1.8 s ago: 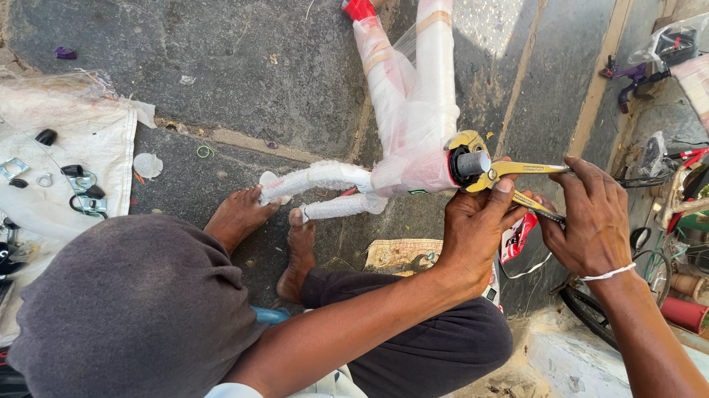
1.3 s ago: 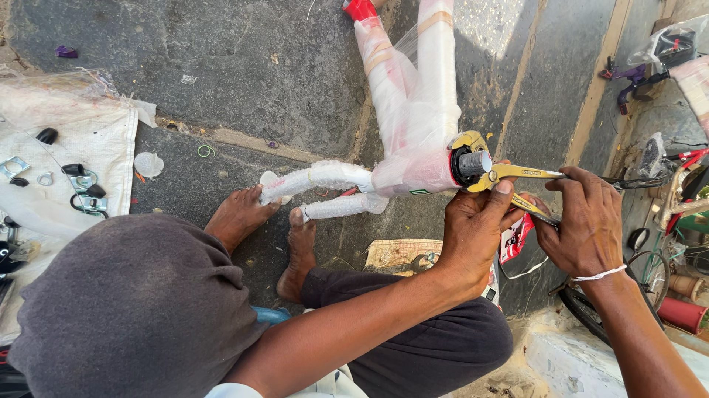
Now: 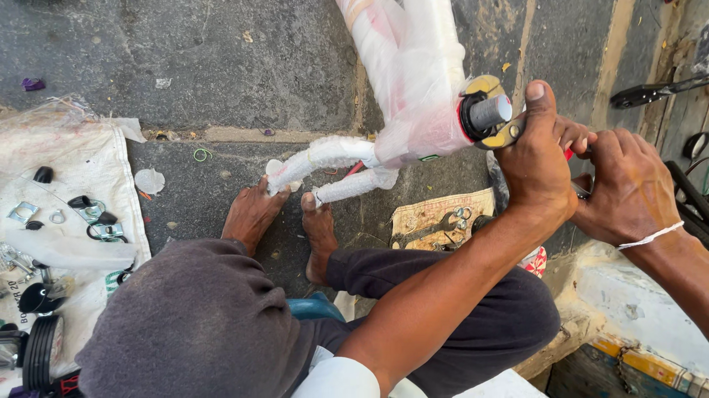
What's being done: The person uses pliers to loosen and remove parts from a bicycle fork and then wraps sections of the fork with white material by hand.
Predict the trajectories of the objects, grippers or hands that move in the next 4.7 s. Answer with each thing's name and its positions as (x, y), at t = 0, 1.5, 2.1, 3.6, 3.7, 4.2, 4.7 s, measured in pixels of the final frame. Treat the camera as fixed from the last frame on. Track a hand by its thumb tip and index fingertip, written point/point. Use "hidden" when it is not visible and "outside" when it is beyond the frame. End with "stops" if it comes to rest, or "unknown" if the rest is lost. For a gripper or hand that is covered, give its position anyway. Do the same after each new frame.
brass-coloured adjustable pliers: (512, 128) (518, 126) (508, 121) (499, 117) (498, 122) (504, 119) (508, 110)
bicycle frame with fork in white wrapping: (421, 99) (425, 101) (425, 101) (418, 98) (418, 102) (427, 97) (443, 96)
left hand: (534, 83)/(553, 133) (518, 91)/(551, 111) (514, 75)/(543, 121) (509, 79)/(540, 115) (507, 75)/(542, 118) (524, 77)/(547, 132) (549, 109)/(542, 136)
right hand: (572, 179)/(594, 154) (565, 138)/(575, 81) (566, 140)/(575, 94) (550, 121)/(568, 107) (553, 117)/(571, 112) (557, 136)/(581, 133) (559, 179)/(586, 172)

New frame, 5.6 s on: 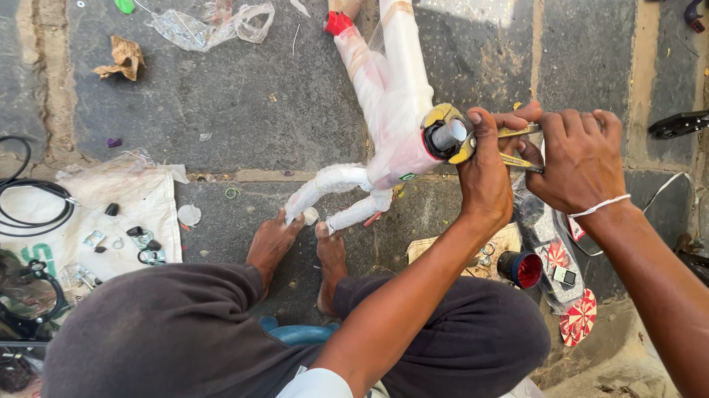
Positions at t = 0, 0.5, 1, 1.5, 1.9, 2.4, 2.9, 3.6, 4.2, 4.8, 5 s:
brass-coloured adjustable pliers: (479, 142) (479, 142) (482, 139) (477, 146) (479, 141) (483, 128) (484, 112) (480, 113) (471, 132) (467, 131) (463, 133)
bicycle frame with fork in white wrapping: (401, 124) (401, 124) (401, 124) (401, 124) (397, 127) (398, 115) (407, 98) (400, 97) (379, 111) stops
left hand: (473, 114)/(511, 126) (472, 116)/(519, 119) (481, 116)/(525, 123) (470, 107)/(512, 125) (475, 102)/(507, 126) (496, 161)/(488, 156) (407, 173)/(374, 145) (402, 169)/(372, 142) (496, 123)/(500, 119) (465, 116)/(484, 110) (466, 96)/(489, 119)
right hand: (529, 152)/(546, 125) (521, 142)/(526, 110) (522, 141)/(529, 104) (521, 144)/(525, 117) (523, 161)/(532, 129) (518, 154)/(540, 127) (523, 152)/(545, 139) (522, 160)/(547, 141) (516, 164)/(525, 127) (505, 139)/(519, 108) (512, 150)/(515, 120)

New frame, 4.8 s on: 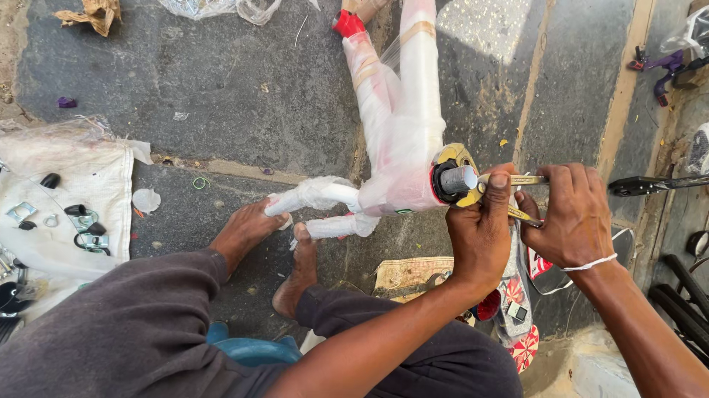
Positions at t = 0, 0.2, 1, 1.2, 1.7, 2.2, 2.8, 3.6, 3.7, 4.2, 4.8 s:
brass-coloured adjustable pliers: (490, 186) (484, 186) (486, 186) (485, 185) (486, 195) (484, 200) (487, 179) (481, 185) (478, 184) (478, 182) (477, 188)
bicycle frame with fork in white wrapping: (405, 155) (405, 155) (419, 159) (425, 161) (406, 163) (406, 163) (406, 163) (398, 162) (399, 157) (405, 157) (405, 164)
left hand: (498, 178)/(512, 171) (503, 158)/(519, 183) (516, 160)/(516, 210) (507, 163)/(512, 214) (488, 165)/(514, 194) (491, 161)/(523, 187) (489, 158)/(518, 190) (477, 153)/(510, 196) (477, 152)/(508, 195) (478, 148)/(508, 196) (475, 161)/(521, 182)
right hand: (522, 199)/(542, 173) (525, 210)/(534, 182) (515, 253)/(552, 236) (511, 257)/(549, 244) (528, 233)/(541, 194) (511, 203)/(512, 174) (524, 219)/(537, 181) (523, 205)/(532, 182) (519, 204)/(528, 179) (521, 214)/(532, 189) (518, 213)/(537, 169)

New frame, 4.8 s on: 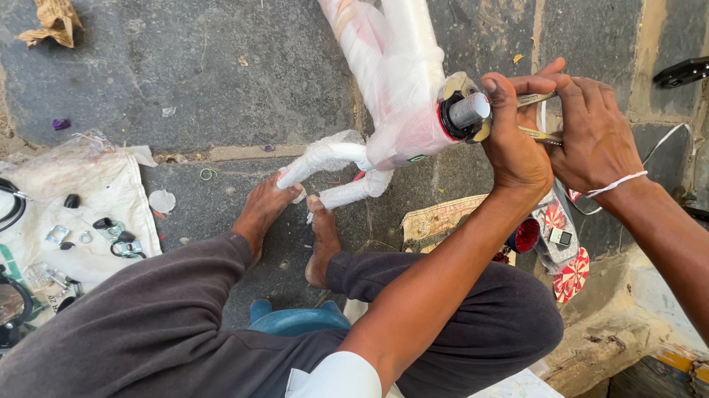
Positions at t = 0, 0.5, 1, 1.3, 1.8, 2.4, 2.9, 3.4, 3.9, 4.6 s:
brass-coloured adjustable pliers: (494, 115) (504, 114) (503, 117) (506, 122) (504, 123) (498, 121) (504, 129) (708, 157) (605, 251) (523, 249)
bicycle frame with fork in white wrapping: (408, 104) (408, 104) (408, 104) (408, 104) (414, 107) (416, 101) (420, 78) (397, 72) (427, 113) (411, 131)
left hand: (488, 84)/(544, 97) (496, 84)/(553, 92) (497, 84)/(545, 89) (502, 84)/(544, 94) (500, 82)/(539, 114) (502, 78)/(533, 115) (408, 147)/(380, 143) (408, 161)/(383, 134) (429, 243)/(413, 210) (522, 254)/(538, 242)
right hand: (543, 134)/(561, 79) (544, 140)/(561, 74) (539, 126)/(547, 81) (527, 115)/(533, 82) (539, 101)/(551, 94) (526, 125)/(530, 101) (515, 164)/(524, 147) (665, 212)/(618, 216) (567, 338)/(516, 323) (517, 332)/(542, 285)

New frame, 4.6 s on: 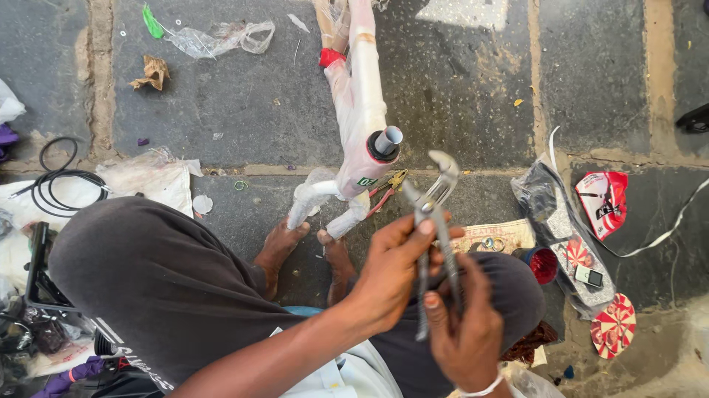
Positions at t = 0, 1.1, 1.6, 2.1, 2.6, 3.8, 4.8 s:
brass-coloured adjustable pliers: (434, 227) (446, 178) (444, 171) (450, 168) stops
bicycle frame with fork in white wrapping: (363, 133) (363, 133) (363, 133) (363, 133) (363, 133) (358, 149) (363, 152)
left hand: (426, 226)/(445, 221) (430, 173)/(443, 160) (427, 169)/(444, 153) (428, 165)/(448, 148) (429, 137)/(472, 154) (424, 141)/(465, 134) (426, 141)/(463, 136)
right hand: (431, 294)/(460, 262) (481, 229)/(481, 181) (488, 212)/(482, 160) (518, 196)/(512, 160) (513, 198)/(513, 173) (495, 176)/(491, 129) (496, 174)/(491, 131)

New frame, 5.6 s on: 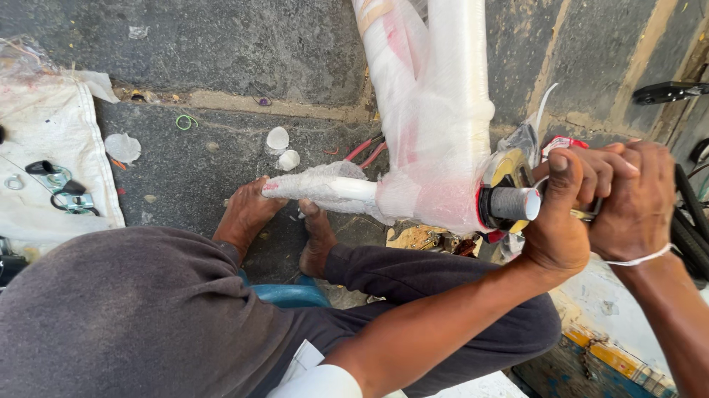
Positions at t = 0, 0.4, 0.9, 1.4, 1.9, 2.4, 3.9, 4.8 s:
brass-coloured adjustable pliers: (532, 186) (530, 177) (531, 173) (536, 178) (546, 192) (536, 192) (535, 145) (546, 191)
bicycle frame with fork in white wrapping: (439, 148) (439, 140) (436, 133) (450, 131) (471, 135) (444, 129) stops
left hand: (559, 152)/(583, 204) (548, 149)/(579, 188) (549, 149)/(572, 198) (567, 148)/(570, 204) (581, 165)/(568, 231) (549, 169)/(575, 203) (555, 124)/(607, 149) (554, 172)/(620, 168)
right hand: (570, 170)/(602, 160) (567, 174)/(588, 165) (574, 189)/(596, 194) (562, 233)/(588, 223) (546, 269)/(582, 265) (556, 238)/(586, 206) (571, 135)/(603, 84) (587, 237)/(655, 170)

